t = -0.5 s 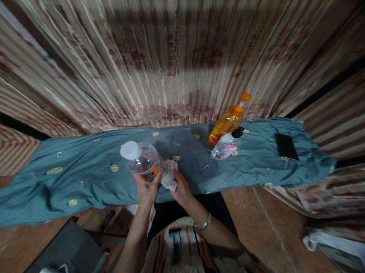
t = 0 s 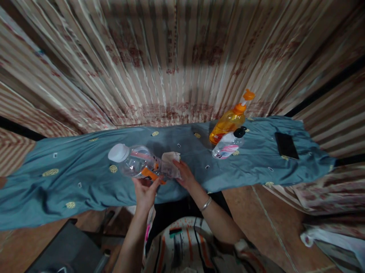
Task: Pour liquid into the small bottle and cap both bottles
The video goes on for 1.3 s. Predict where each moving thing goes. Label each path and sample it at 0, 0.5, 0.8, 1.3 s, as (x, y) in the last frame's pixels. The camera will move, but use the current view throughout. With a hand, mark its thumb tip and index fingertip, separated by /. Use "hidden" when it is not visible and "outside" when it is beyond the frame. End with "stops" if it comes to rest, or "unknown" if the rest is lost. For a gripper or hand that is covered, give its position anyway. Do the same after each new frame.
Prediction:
clear plastic bottle with white cap and orange label: (139, 163) (126, 153) stops
white tissue: (171, 165) (185, 146) (173, 170) (193, 162)
left hand: (160, 174)/(144, 166) (144, 162)/(121, 155) (146, 162)/(129, 159) (146, 164)/(130, 161)
right hand: (174, 158)/(170, 157) (180, 154)/(175, 146) (178, 179)/(169, 175) (189, 172)/(182, 165)

